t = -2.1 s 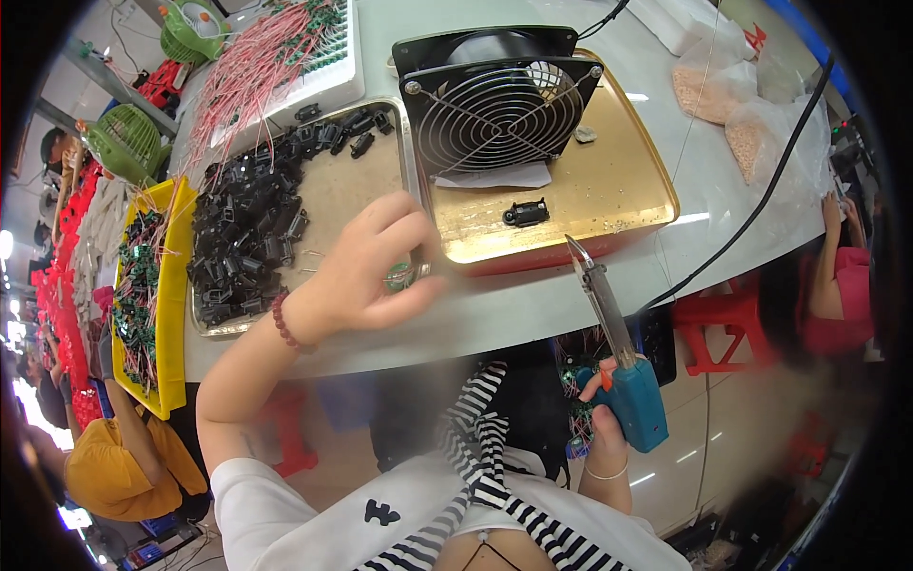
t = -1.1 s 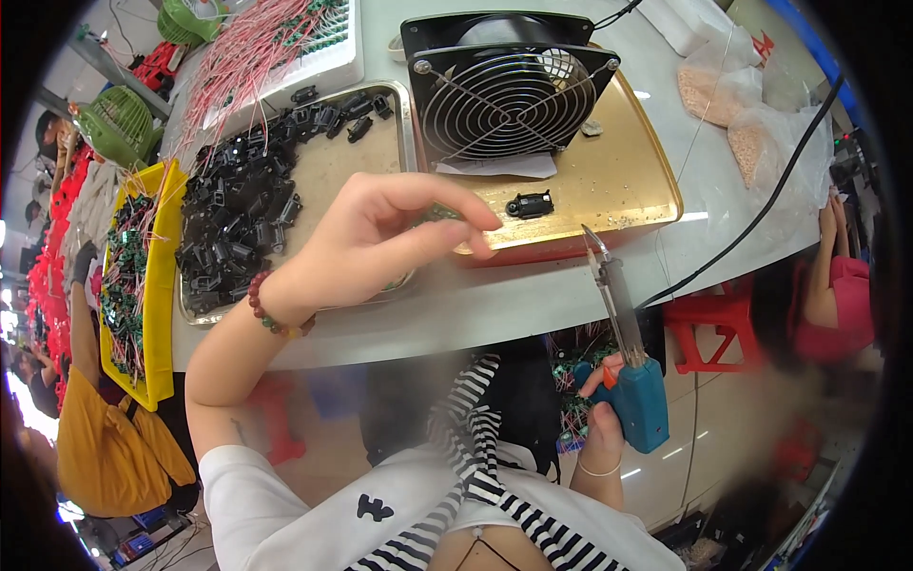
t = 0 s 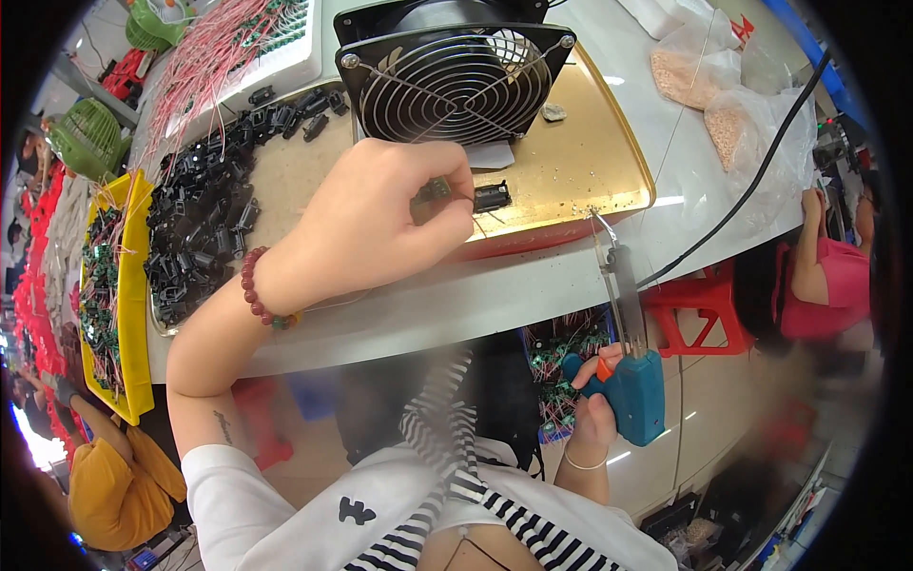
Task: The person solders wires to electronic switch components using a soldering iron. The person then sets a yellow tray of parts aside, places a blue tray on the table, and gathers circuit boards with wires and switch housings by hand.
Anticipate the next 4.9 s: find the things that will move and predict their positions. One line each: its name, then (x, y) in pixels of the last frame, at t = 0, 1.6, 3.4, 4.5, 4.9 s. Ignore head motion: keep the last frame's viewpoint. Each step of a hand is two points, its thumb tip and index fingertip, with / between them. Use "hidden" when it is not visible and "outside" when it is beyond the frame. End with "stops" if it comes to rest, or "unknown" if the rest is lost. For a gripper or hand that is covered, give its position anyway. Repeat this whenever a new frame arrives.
teal soldering gun: (633, 374) (610, 367) (599, 375) (612, 370) (608, 367)
right hand: (594, 401)/(618, 347) (556, 397)/(573, 355) (542, 386)/(565, 372) (556, 393)/(576, 364) (553, 389)/(569, 366)

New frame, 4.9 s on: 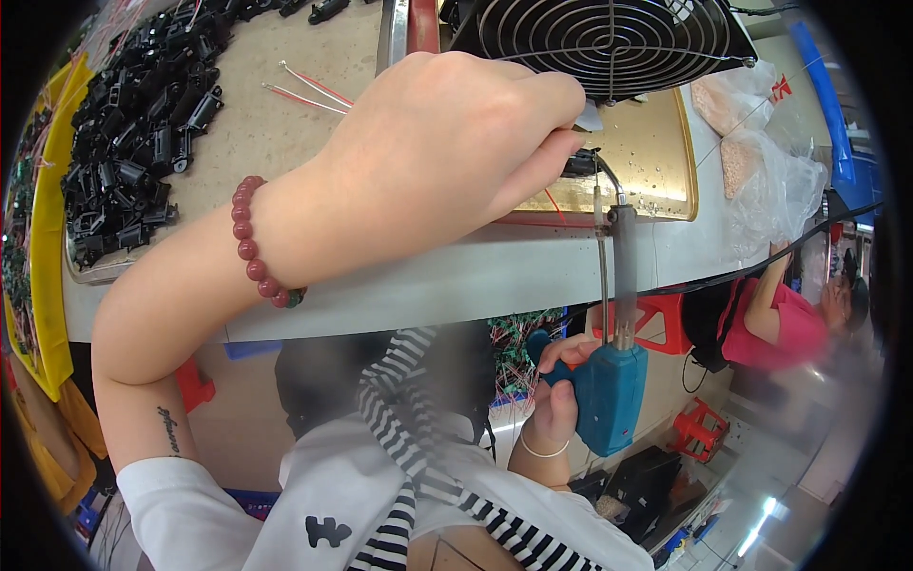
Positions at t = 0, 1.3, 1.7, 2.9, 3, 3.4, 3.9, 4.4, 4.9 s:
teal soldering gun: (616, 368) (622, 374) (622, 374) (622, 367) (629, 370) (630, 373) (630, 371) (574, 376) (589, 380)
right hand: (560, 384)/(568, 356) (574, 399)/(585, 342) (569, 394)/(588, 347) (571, 397)/(590, 337) (573, 400)/(593, 340) (577, 405)/(597, 344) (578, 403)/(601, 343) (536, 394)/(563, 349) (549, 394)/(570, 353)

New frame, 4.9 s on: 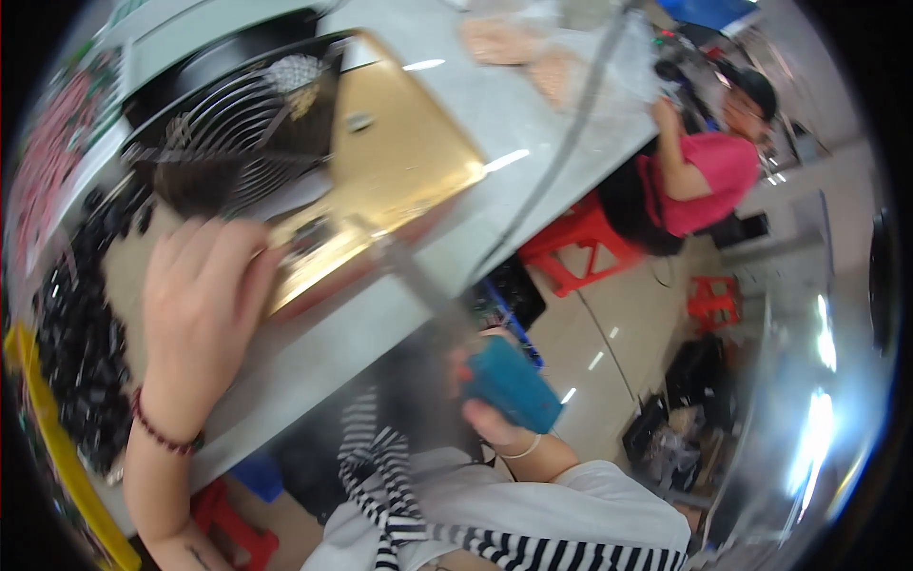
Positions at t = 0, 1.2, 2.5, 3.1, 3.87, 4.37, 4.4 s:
teal soldering gun: (492, 368) (513, 354) (506, 354) (512, 350) (511, 348) (494, 362) (495, 362)
right hand: (461, 402)/(460, 356) (469, 395)/(472, 335) (469, 394)/(470, 332) (475, 397)/(473, 329) (475, 393)/(472, 333) (449, 397)/(468, 347) (450, 393)/(469, 348)

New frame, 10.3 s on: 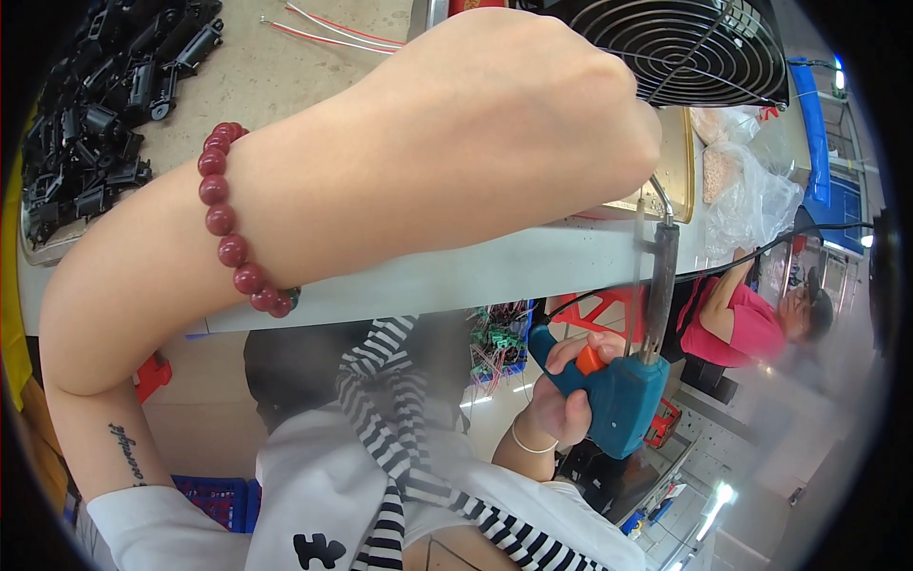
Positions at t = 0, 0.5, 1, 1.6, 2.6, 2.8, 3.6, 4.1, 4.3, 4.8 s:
teal soldering gun: (633, 380) (643, 377) (632, 369) (637, 377) (644, 378) (644, 348) (677, 177) (684, 195) stops
green circuit board with wires: hidden hidden (596, 113) outside hidden hidden hidden hidden hidden hidden
black switch housing: hidden hidden (639, 159) (719, 133) hidden hidden hidden hidden hidden hidden
left hand: (577, 150)/(588, 138) (618, 130)/(646, 120) (572, 139)/(578, 87) outside unknown
right hand: (581, 401)/(607, 342) (588, 397)/(611, 341) (579, 385)/(597, 331) (585, 385)/(598, 334) (586, 383)/(600, 322) (589, 333)/(611, 316) (664, 202)/(672, 163) (631, 384)/(640, 349) (682, 465)/(717, 440) outside

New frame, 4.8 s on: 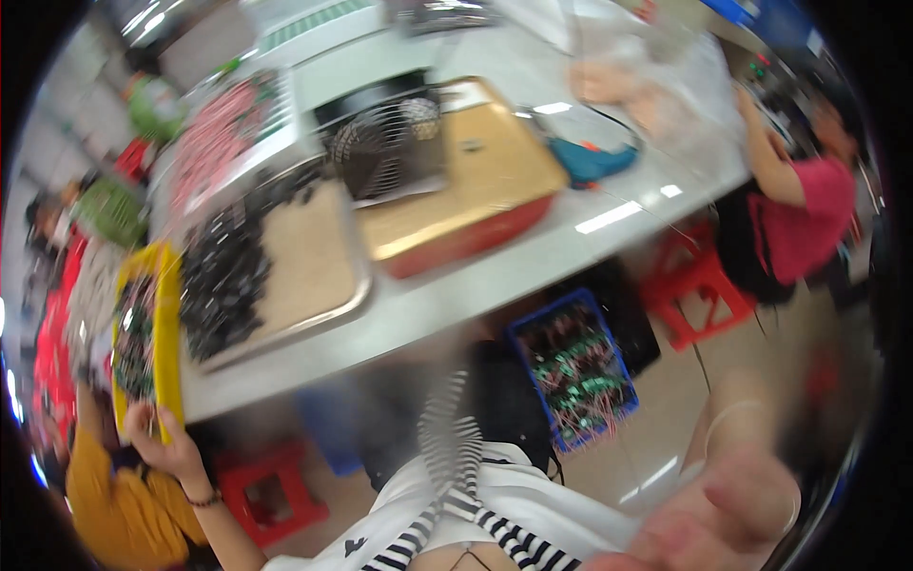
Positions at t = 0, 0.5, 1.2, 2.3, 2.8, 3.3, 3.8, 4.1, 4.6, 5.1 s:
yellow tray of wired parts: (146, 340) (149, 364) (148, 388) (166, 433) (465, 375) (656, 411) (558, 371) (556, 373) (555, 379) (566, 371)
left hand: (155, 423)/(141, 419) (139, 442)/(150, 432) (157, 470)/(157, 445) outside/(185, 546) (250, 438)/(267, 395) (543, 345)/(549, 334) (530, 298)/(527, 307) (523, 294)/(518, 299) (523, 307)/(512, 307) (507, 315)/(496, 311)
right hand: (605, 552)/(584, 548) outside outside (317, 303)/(287, 285) (695, 559)/(632, 525) (719, 475)/(713, 457) (580, 437)/(580, 434) (577, 437)/(583, 433) (573, 438)/(583, 437) (619, 447)/(640, 450)

